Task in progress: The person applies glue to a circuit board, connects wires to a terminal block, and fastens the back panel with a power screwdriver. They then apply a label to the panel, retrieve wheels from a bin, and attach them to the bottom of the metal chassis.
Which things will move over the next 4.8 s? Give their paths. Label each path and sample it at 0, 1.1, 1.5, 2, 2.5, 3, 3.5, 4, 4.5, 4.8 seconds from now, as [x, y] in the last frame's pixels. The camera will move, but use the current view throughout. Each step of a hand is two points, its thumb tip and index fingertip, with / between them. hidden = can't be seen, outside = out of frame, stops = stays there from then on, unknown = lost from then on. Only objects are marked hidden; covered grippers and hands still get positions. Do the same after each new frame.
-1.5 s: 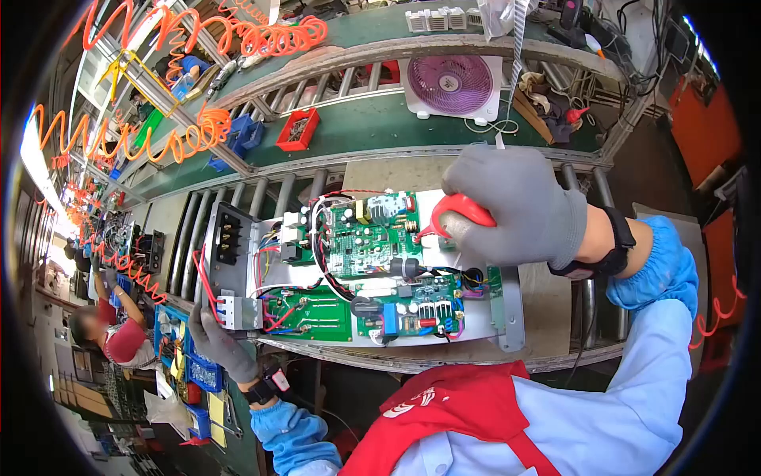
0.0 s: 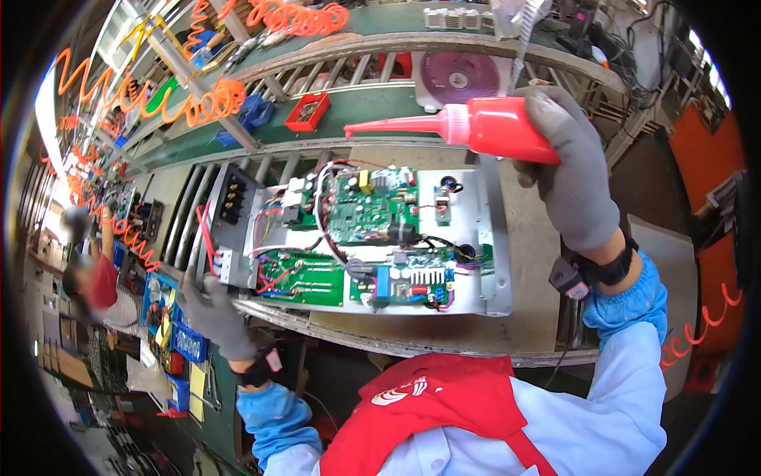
red glue bottle: [497, 129] [193, 328] [218, 317] [207, 322] stops
bunch of red and blue wires: [206, 232] [206, 232] [206, 232] [206, 232] [206, 227] [196, 220] [201, 221] [211, 214] [228, 206] [233, 205]
left hand: [204, 277]/[191, 271] [191, 335]/[205, 322] [223, 328]/[214, 326] [181, 300]/[176, 286] [215, 259]/[209, 261] [203, 260]/[207, 258] [197, 245]/[205, 245] [203, 248]/[208, 244] [210, 251]/[210, 240] [208, 248]/[212, 239]
right hand: [535, 99]/[513, 104] [213, 351]/[211, 328] [181, 277]/[179, 259] [205, 221]/[191, 221] [217, 200]/[210, 195] [209, 228]/[200, 227] [226, 186]/[228, 183] [226, 188]/[228, 182] [229, 187]/[230, 182] [235, 185]/[237, 173]

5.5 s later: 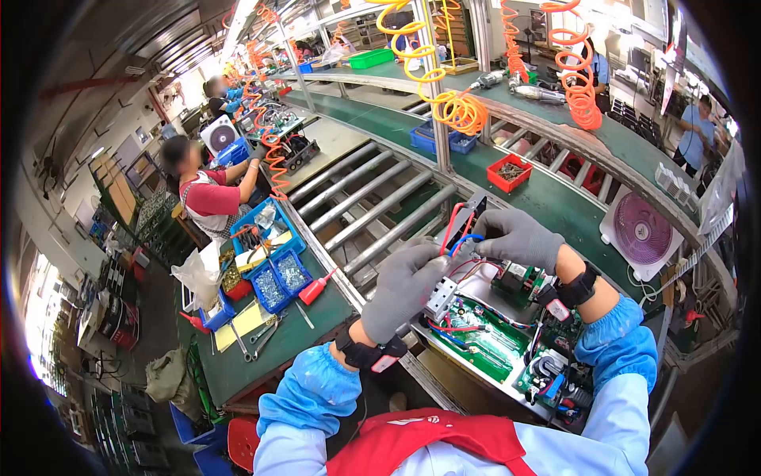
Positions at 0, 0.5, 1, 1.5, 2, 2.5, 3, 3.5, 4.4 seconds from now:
bunch of red and blue wires: [457, 233] [456, 240] [459, 234] [460, 246] [458, 248] [456, 248] [451, 257] stops
left hand: [442, 263]/[445, 256] [444, 263]/[439, 263] [447, 270]/[447, 262] [451, 277]/[448, 256] [450, 277]/[446, 244] [451, 277]/[446, 245] [362, 287]/[367, 283] [294, 280]/[293, 276] [293, 249]/[296, 249]
right hand: [481, 248]/[480, 241] [486, 230]/[485, 226] [475, 221]/[485, 212] [478, 229]/[468, 218] [474, 239]/[471, 229] [474, 236]/[471, 227] [488, 233]/[485, 222] [491, 228]/[490, 227] [531, 191]/[527, 189]

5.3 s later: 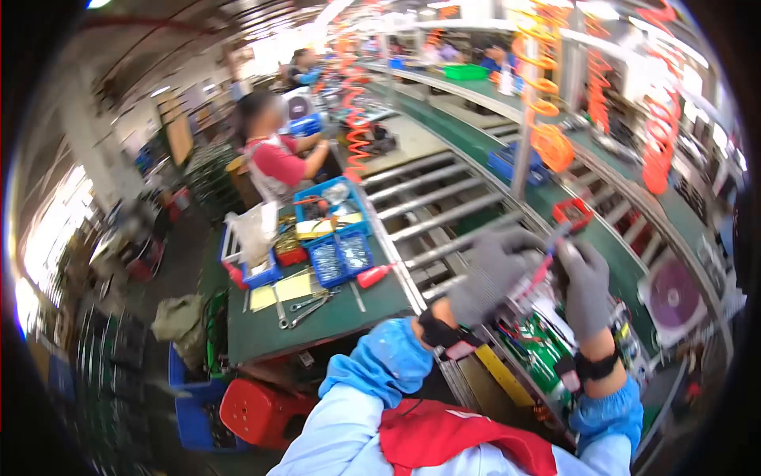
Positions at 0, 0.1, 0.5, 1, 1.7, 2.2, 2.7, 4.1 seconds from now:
left hand: [534, 261]/[540, 249] [521, 247]/[525, 237] [519, 254]/[523, 252] [526, 252]/[528, 248] [544, 237]/[546, 234] [523, 234]/[526, 233] [508, 255]/[509, 253] [518, 257]/[521, 256]
right hand: [567, 244]/[557, 255] [576, 240]/[569, 247] [558, 254]/[552, 259] [554, 252]/[547, 258] [552, 250]/[551, 244] [571, 247]/[564, 249] [590, 222]/[587, 231] [557, 248]/[555, 249]

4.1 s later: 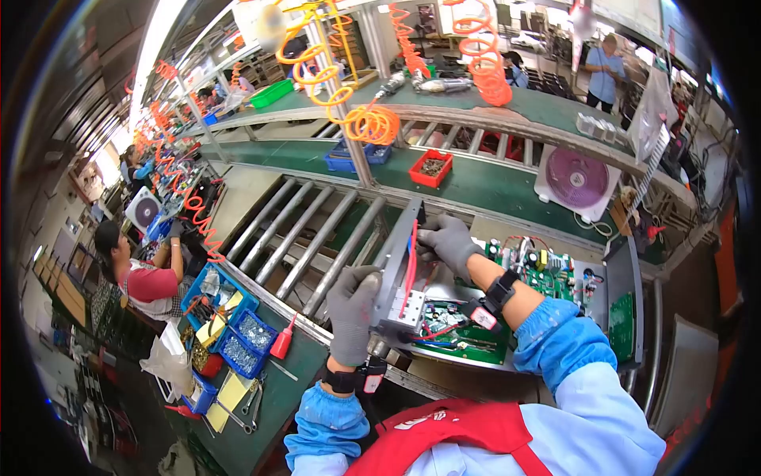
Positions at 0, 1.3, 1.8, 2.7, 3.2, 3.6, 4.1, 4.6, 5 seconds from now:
left hand: [373, 279]/[378, 273] [255, 336]/[258, 336] [238, 329]/[243, 327] [362, 276]/[370, 261] [363, 281]/[370, 276] [367, 281]/[374, 277] [336, 326]/[338, 323] [235, 352]/[234, 351] [245, 353]/[245, 351]
right hand: [418, 232]/[418, 232] [415, 229]/[412, 234] [419, 233]/[416, 238] [380, 275]/[375, 263] [421, 230]/[419, 232] [422, 229]/[425, 232] [421, 221]/[417, 223] [415, 222]/[410, 228] [410, 225]/[407, 225]

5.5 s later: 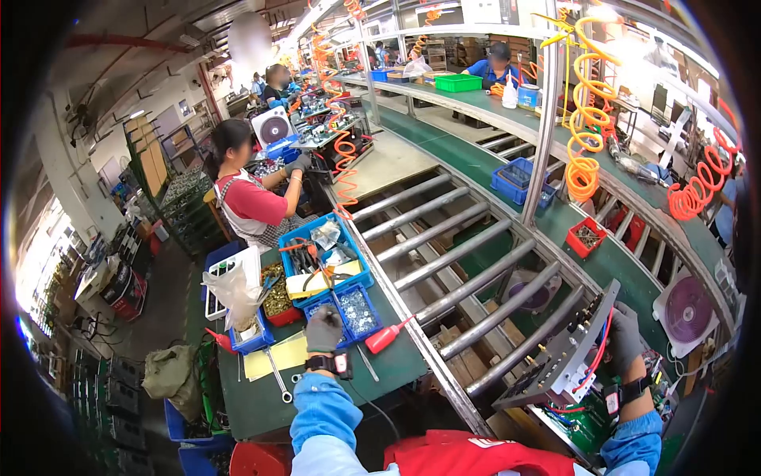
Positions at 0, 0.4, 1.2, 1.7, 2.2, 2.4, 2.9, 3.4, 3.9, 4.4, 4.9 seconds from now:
left hand: [330, 309]/[331, 308] [514, 312]/[520, 303] [590, 329]/[594, 322] [559, 336]/[559, 331] [571, 336]/[572, 333] [565, 333]/[566, 330] [579, 340]/[579, 341] [599, 329]/[598, 317] [627, 334]/[625, 321] [556, 334]/[560, 323] [550, 335]/[555, 329]
right hand: [608, 308]/[601, 303] [628, 308]/[623, 303] [635, 320]/[627, 325] [609, 313]/[607, 306] [607, 310]/[602, 307] [603, 308]/[598, 308] [611, 305]/[604, 308] [634, 318]/[624, 317] [642, 330]/[631, 331] [608, 317]/[603, 314] [609, 313]/[601, 316]

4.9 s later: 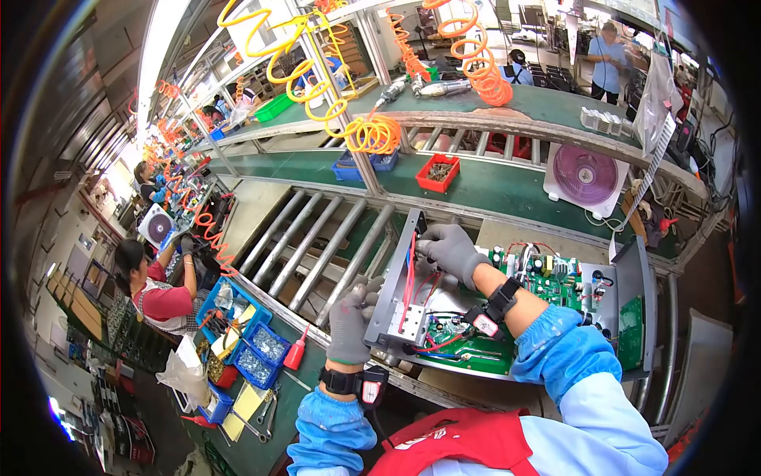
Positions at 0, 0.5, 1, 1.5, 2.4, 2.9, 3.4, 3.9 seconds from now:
left hand: [359, 291]/[372, 282] [358, 286]/[367, 277] [361, 286]/[364, 276] [368, 278]/[373, 265] [377, 290]/[383, 284] [365, 305]/[373, 294] [246, 369]/[252, 370] [307, 330]/[319, 328]
right hand: [419, 241]/[422, 245] [417, 243]/[421, 249] [425, 236]/[425, 238] [391, 268]/[389, 274] [417, 254]/[419, 254] [423, 267]/[419, 258] [416, 249]/[412, 250] [422, 264]/[420, 258]

